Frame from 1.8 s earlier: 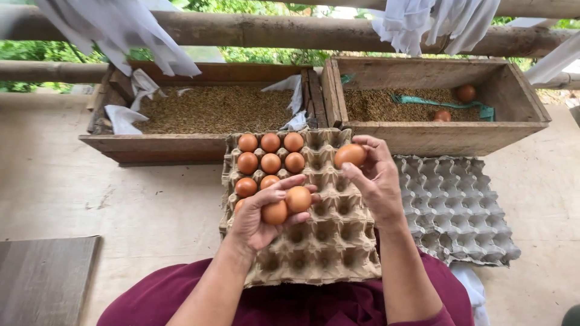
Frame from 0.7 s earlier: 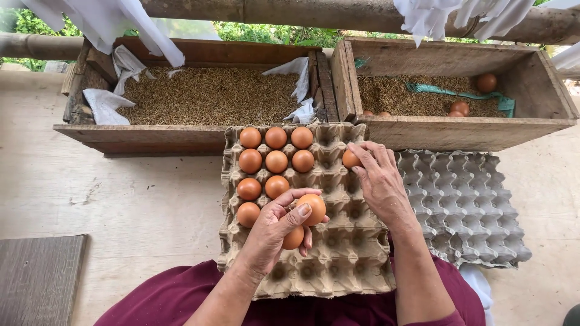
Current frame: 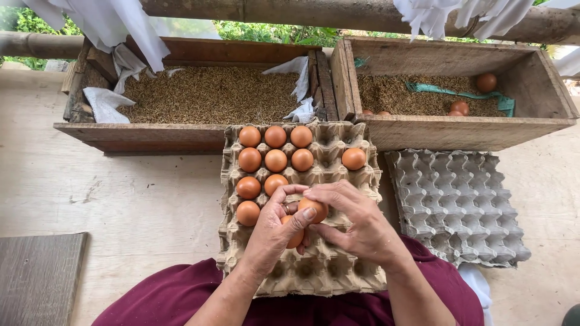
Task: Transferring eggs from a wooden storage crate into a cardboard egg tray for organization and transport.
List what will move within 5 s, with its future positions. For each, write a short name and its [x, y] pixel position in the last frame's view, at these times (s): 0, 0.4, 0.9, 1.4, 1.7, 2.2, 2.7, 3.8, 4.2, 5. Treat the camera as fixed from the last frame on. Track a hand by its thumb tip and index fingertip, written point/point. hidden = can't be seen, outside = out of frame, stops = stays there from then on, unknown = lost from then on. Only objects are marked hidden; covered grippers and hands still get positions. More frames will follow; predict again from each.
brown egg: [313, 209] [342, 162] [328, 160] stops
brown egg: [292, 234] [293, 219] [293, 215] [295, 209] [296, 202] [347, 180] [329, 187] stops
left hand: [310, 210]/[308, 194] [298, 208]/[305, 187] [296, 210]/[304, 185] [300, 213]/[305, 185] [304, 207]/[300, 176] [316, 214]/[310, 181] [320, 224]/[309, 192] [317, 225]/[318, 192] [320, 224]/[319, 192] [322, 226]/[318, 193]
right hand: [311, 226]/[308, 193] [336, 177]/[348, 154] [333, 170]/[334, 155] [336, 169]/[329, 153] [323, 200]/[319, 176] [336, 196]/[338, 164] [328, 198]/[326, 180] [393, 149]/[393, 131] [443, 115]/[455, 102] [442, 122]/[441, 122]

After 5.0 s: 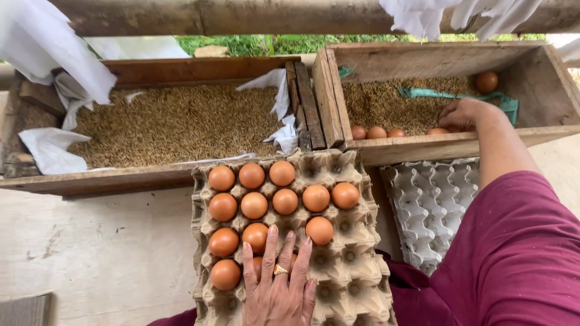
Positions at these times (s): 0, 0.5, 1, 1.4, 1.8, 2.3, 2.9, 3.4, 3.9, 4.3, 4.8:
brown egg: hidden hidden [321, 252] [315, 233] [303, 227] [283, 229] stops
brown egg: hidden [472, 92] [311, 289] [263, 284] [229, 257] [254, 254] [250, 253] [293, 277] [355, 221] [347, 222] [347, 224]
left hand: [315, 277]/[308, 239] [312, 278]/[306, 239] [320, 322]/[299, 268] [282, 302]/[258, 255] [251, 267]/[225, 234] [273, 263]/[246, 233] [270, 261]/[242, 235] [306, 291]/[284, 259] [314, 277]/[298, 231] stops
right hand: [440, 123]/[439, 122] [470, 99]/[467, 84] [303, 309]/[300, 265] [327, 246]/[320, 224] [294, 246]/[301, 211] [289, 244]/[285, 226] [308, 244]/[281, 231] [291, 296]/[290, 253] [350, 235]/[362, 208] [346, 236]/[348, 212] [350, 237]/[353, 216]

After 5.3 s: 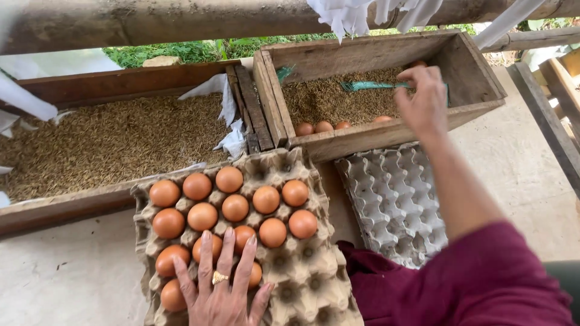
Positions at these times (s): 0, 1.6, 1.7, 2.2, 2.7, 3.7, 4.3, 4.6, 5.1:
brown egg: [418, 66] hidden [427, 98] [391, 103] [285, 324] [279, 252] [275, 264] stops
brown egg: hidden hidden [411, 88] [374, 78] [229, 322] [209, 280] [240, 287] [250, 284] [277, 183]
left hand: [271, 280]/[251, 239] [255, 255]/[252, 234] [259, 263]/[254, 235] [271, 282]/[253, 240] outside/[220, 274] [227, 285]/[201, 248] [257, 292]/[227, 261] [256, 285]/[238, 264] [264, 275]/[250, 249]

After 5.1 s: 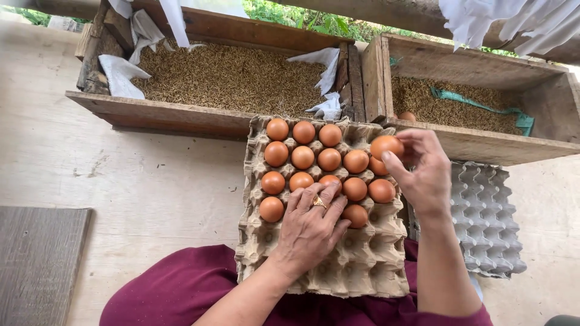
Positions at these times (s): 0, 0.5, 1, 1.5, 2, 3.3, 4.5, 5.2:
brown egg: [387, 149] [357, 139] stops
brown egg: [407, 117] [407, 117] [407, 117] [407, 117] [407, 117] [407, 117] [385, 174] [398, 139]
brown egg: hidden hidden hidden hidden hidden hidden [361, 205] [292, 206]
left hand: [349, 220]/[344, 196] [344, 215]/[342, 199] [263, 182]/[259, 163] [251, 163]/[251, 147] [255, 167]/[256, 155] [255, 170]/[255, 159] [345, 230]/[337, 189] [311, 214]/[298, 184]
right hand: [382, 154]/[396, 138] [361, 144]/[363, 132] [376, 167]/[386, 148] [372, 166]/[383, 150] [380, 198]/[383, 175] [400, 123]/[406, 122] [364, 195]/[373, 153] [385, 140]/[402, 124]

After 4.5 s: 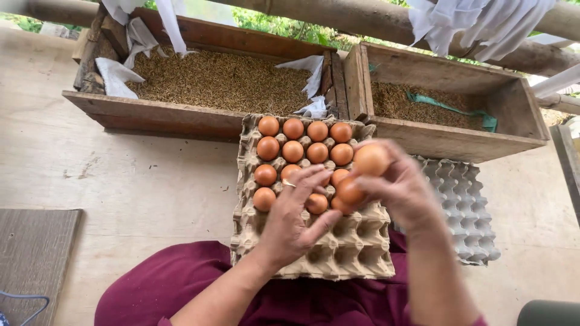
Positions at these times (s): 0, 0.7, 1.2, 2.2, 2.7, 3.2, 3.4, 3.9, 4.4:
brown egg: [372, 160] [382, 133] [365, 133] stops
brown egg: [351, 190] [288, 192] [302, 197] [368, 204] stops
left hand: [338, 208]/[329, 171] [306, 197]/[293, 171] [316, 207]/[306, 178] [350, 236]/[350, 207] [352, 245]/[357, 208] [348, 246]/[355, 208] [349, 246]/[355, 207] [350, 249]/[358, 211] [350, 245]/[358, 211]
right hand: [354, 179]/[361, 142] [370, 134]/[385, 119] [369, 135]/[369, 121] [366, 216]/[367, 197] [401, 96]/[397, 93] [363, 108]/[367, 101] [374, 102]/[387, 110] [458, 128]/[465, 124] [430, 129]/[428, 121]

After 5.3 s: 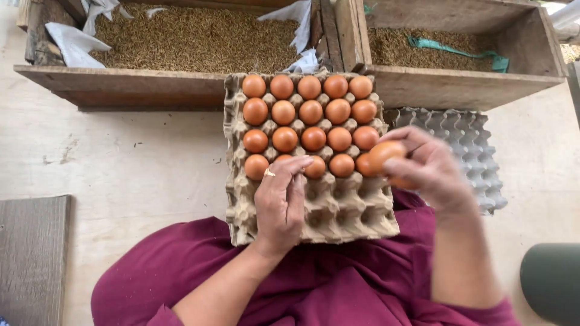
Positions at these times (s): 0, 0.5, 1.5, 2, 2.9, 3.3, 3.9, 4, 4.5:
brown egg: [403, 179] [392, 184] [372, 193] [372, 193] [372, 193] [372, 193] [372, 193] [372, 193] hidden
brown egg: [387, 157] [344, 192] stops
left hand: [300, 174]/[314, 162] [328, 191]/[342, 184] [340, 188]/[338, 168] [329, 176]/[329, 154] [341, 187]/[331, 159] [337, 187]/[336, 156] [334, 187]/[331, 157] [333, 188]/[331, 156] [329, 185]/[331, 162]
right hand: [385, 165]/[382, 139] [333, 199]/[336, 175] [379, 184]/[381, 166] unknown

